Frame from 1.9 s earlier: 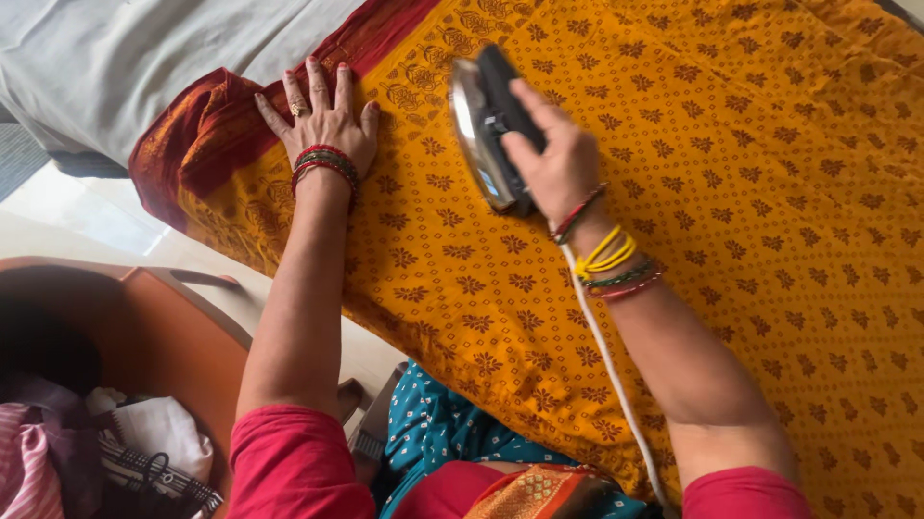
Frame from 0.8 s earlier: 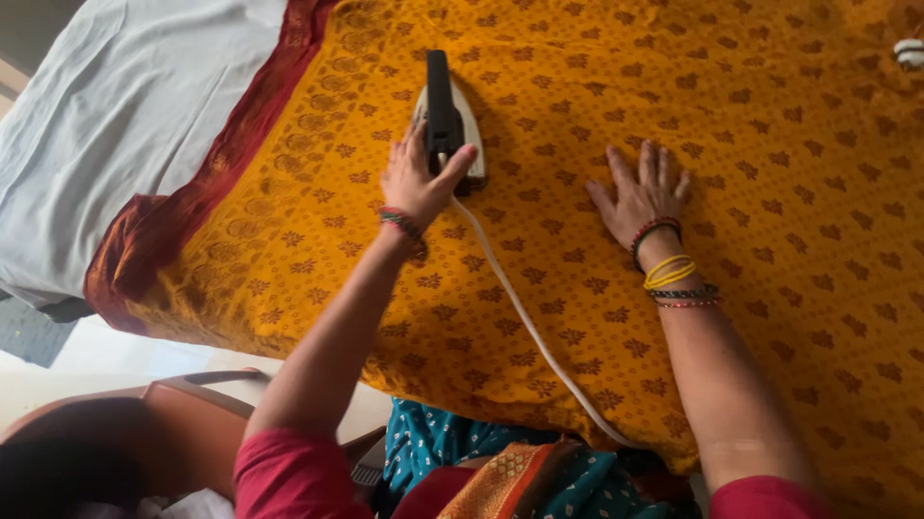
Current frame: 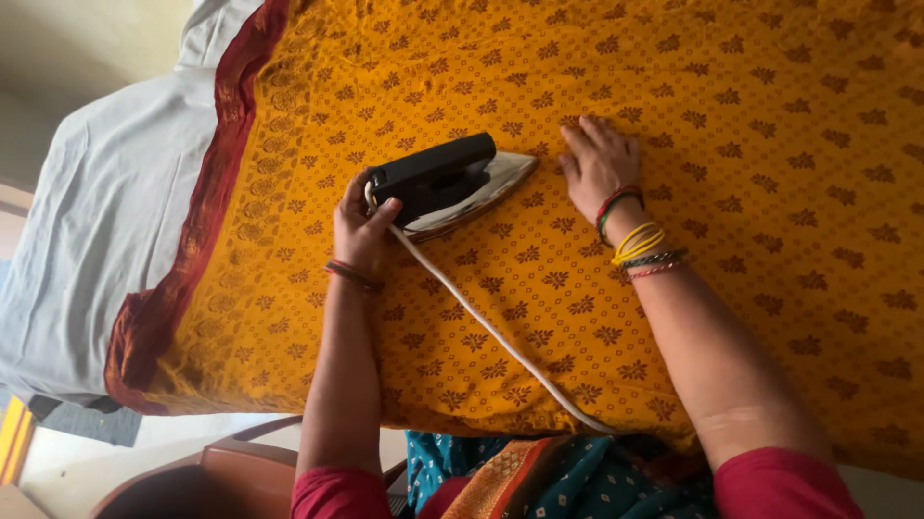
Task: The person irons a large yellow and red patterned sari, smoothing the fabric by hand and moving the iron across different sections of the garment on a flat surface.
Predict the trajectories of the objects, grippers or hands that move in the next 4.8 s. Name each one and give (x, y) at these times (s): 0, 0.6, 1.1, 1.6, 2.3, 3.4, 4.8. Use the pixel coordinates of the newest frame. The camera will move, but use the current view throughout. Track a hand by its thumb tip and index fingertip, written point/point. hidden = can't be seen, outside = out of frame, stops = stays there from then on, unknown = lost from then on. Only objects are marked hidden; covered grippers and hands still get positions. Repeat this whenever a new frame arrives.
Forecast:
black and chrome corded iron: (448, 185) (522, 229) (546, 239) (557, 245) (559, 263) (482, 226) (563, 177)
left hand: (398, 200)/(377, 169) (466, 236)/(460, 190) (486, 237)/(481, 195) (492, 238)/(495, 197) (494, 267)/(502, 223) (441, 250)/(438, 200) (424, 189)/(411, 157)
right hand: (563, 156)/(565, 126) (638, 125)/(640, 101) (652, 118)/(650, 93) (654, 116)/(649, 90) (659, 115)/(651, 91) (667, 113)/(658, 88) (578, 167)/(573, 123)

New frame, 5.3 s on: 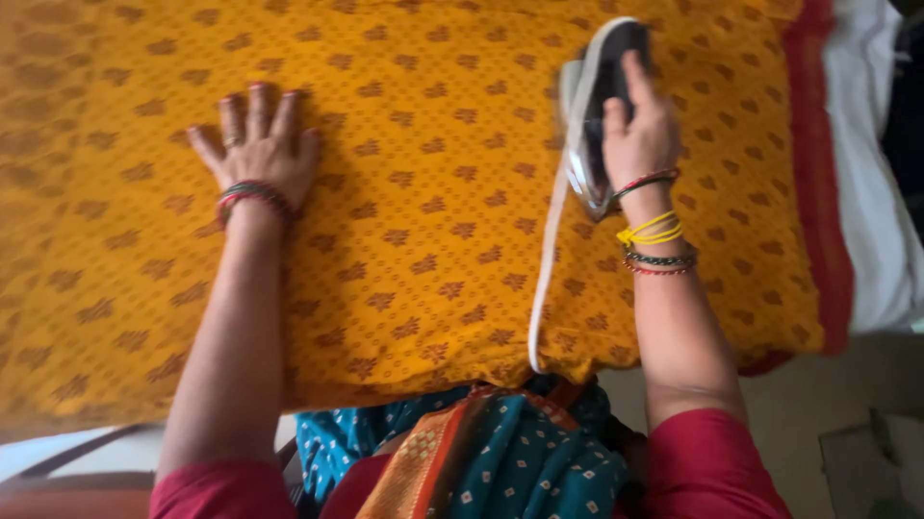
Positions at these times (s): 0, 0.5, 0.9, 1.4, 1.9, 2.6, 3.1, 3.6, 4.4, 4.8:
black and chrome corded iron: (601, 118) (718, 126) (774, 133) (798, 137) (773, 138) (750, 180) (703, 185) (625, 179) (479, 235) (441, 156)
left hand: (312, 132)/(287, 89) (314, 128)/(289, 91) (311, 133)/(285, 92) (316, 135)/(290, 97) (315, 139)/(289, 102) (319, 135)/(292, 95) (318, 126)/(292, 85) (316, 123)/(291, 82) (289, 124)/(250, 86) (199, 133)/(136, 105)
right hand: (613, 97)/(630, 47) (737, 109)/(765, 65) (795, 118)/(827, 76) (885, 126)/(889, 97) (797, 89)/(809, 85) (805, 186)/(807, 130) (755, 196)/(748, 142) (682, 184)/(663, 135) (519, 238)/(492, 189) (466, 167)/(451, 118)

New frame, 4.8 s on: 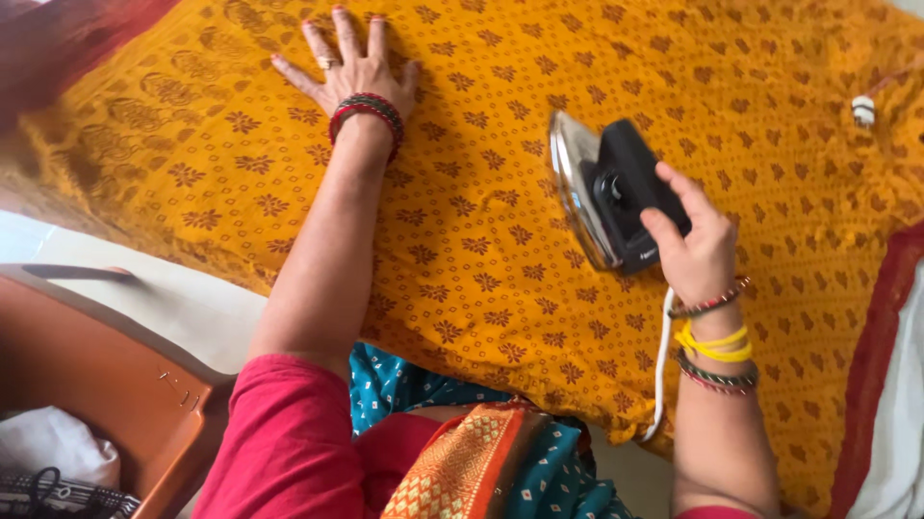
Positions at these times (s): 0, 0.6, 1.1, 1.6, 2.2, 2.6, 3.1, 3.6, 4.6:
black and chrome corded iron: (609, 195) (478, 178) (440, 163) (435, 172) (223, 29) (314, 44) (437, 71) (509, 130) (604, 135)
left hand: (413, 65)/(375, 13) (355, 16)/outside (559, 212)/(520, 122) (436, 164)/(410, 81) outside (299, 17)/outside (404, 49)/(395, 9) (387, 68)/(374, 19) (393, 57)/(380, 10)
right hand: (644, 216)/(659, 171) (521, 193)/(515, 148) (555, 144)/(552, 126) (557, 148)/(554, 131) (564, 154)/(560, 139) (568, 151)/(563, 140) (577, 148)/(571, 133) (597, 141)/(589, 132) (632, 120)/(640, 87)

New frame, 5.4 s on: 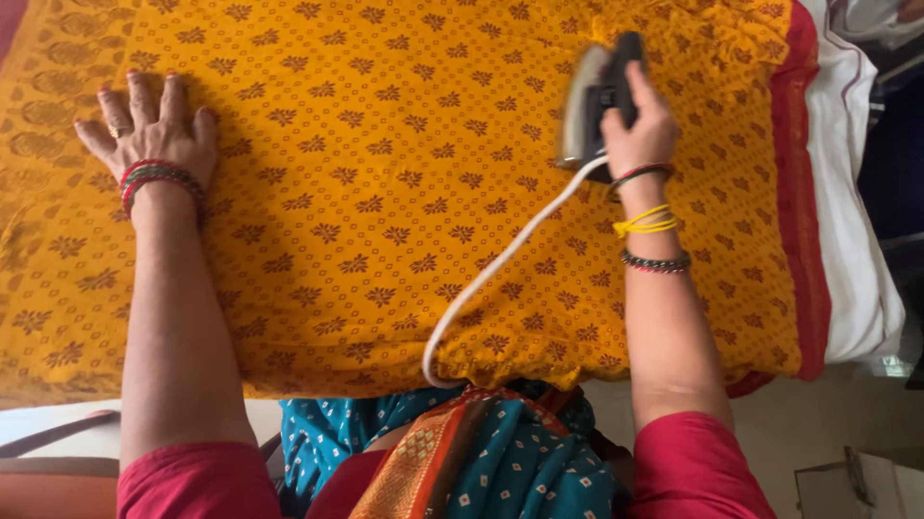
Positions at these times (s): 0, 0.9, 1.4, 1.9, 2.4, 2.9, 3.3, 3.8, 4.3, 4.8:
black and chrome corded iron: (599, 108) (756, 171) (832, 237) (823, 227) (769, 226) (745, 261) (722, 276) (665, 265) (629, 244) (659, 299)
left hand: (201, 111)/(169, 72) (197, 134)/(168, 97) unknown
right hand: (614, 114)/(636, 65) (768, 170)/(804, 134) (852, 229)/(897, 201) (857, 238)/(892, 204) (783, 230)/(826, 193) (765, 277)/(801, 235) (743, 297)/(765, 251) (697, 291)/(712, 248) (657, 275)/(670, 233) (703, 331)/(709, 282)

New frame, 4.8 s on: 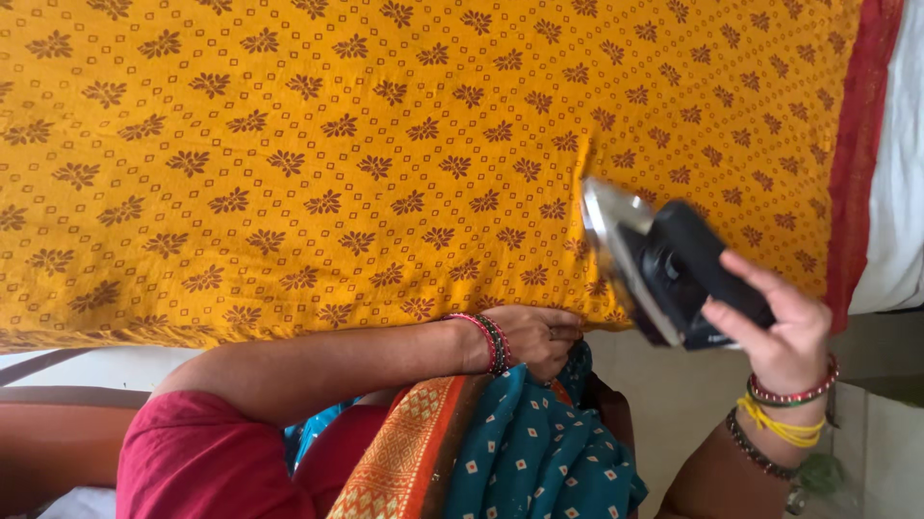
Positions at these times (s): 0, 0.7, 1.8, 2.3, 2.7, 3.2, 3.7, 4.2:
black and chrome corded iron: (670, 268) (619, 153) (457, 166) (414, 170) (511, 256) (210, 88) (256, 94) (271, 83)
left hand: (547, 357)/(561, 349) (543, 373)/(549, 368) (442, 199)/(435, 115) (375, 215)/(361, 104) (458, 269)/(489, 214) (198, 89)/(114, 46) (232, 99)/(176, 36) (257, 87)/(203, 16)
right hand: (714, 309)/(733, 258) (629, 168)/(670, 111) (579, 39)/(583, 24) (586, 38)/(590, 27) (597, 39)/(600, 29) (600, 37)/(599, 29) (548, 63)/(576, 14) (400, 249)/(386, 164)

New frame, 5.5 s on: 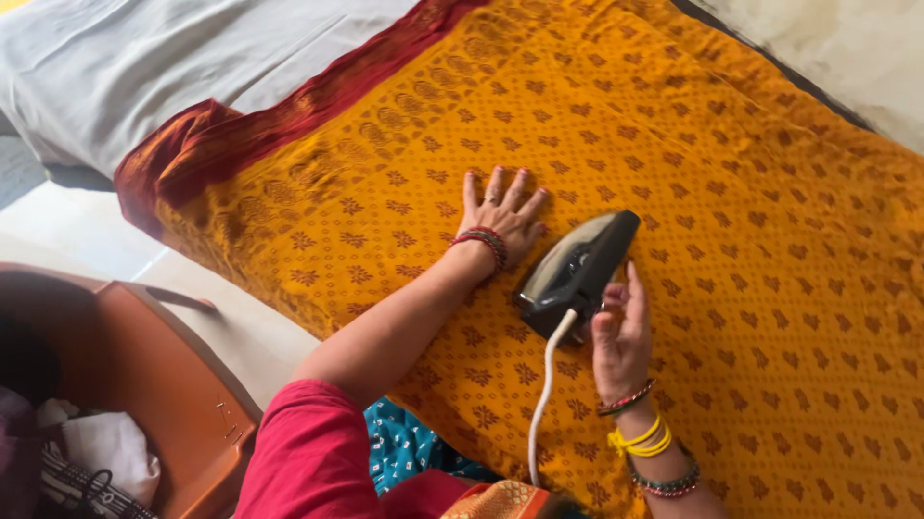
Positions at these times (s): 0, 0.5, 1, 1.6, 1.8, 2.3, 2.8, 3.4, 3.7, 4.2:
black and chrome corded iron: (575, 277) (527, 234) (463, 154) (397, 116) (393, 112) (379, 129) (463, 185) (577, 201) (591, 216) (715, 310)
left hand: (542, 222)/(543, 184) (474, 165)/(448, 129) (441, 123)/(408, 115) (328, 123)/(291, 116) (275, 133)/(258, 129) (272, 127)/(252, 118) (281, 107)/(266, 92) (573, 201)/(557, 170) (581, 244)/(575, 191) (704, 328)/(698, 279)
right hand: (602, 316)/(632, 266) (549, 274)/(572, 213) (487, 165)/(497, 117) (425, 116)/(424, 70) (415, 119)/(416, 73) (404, 136)/(412, 84) (471, 235)/(469, 180) (620, 407)/(601, 365) (739, 355)/(769, 334) (731, 355)/(761, 328)

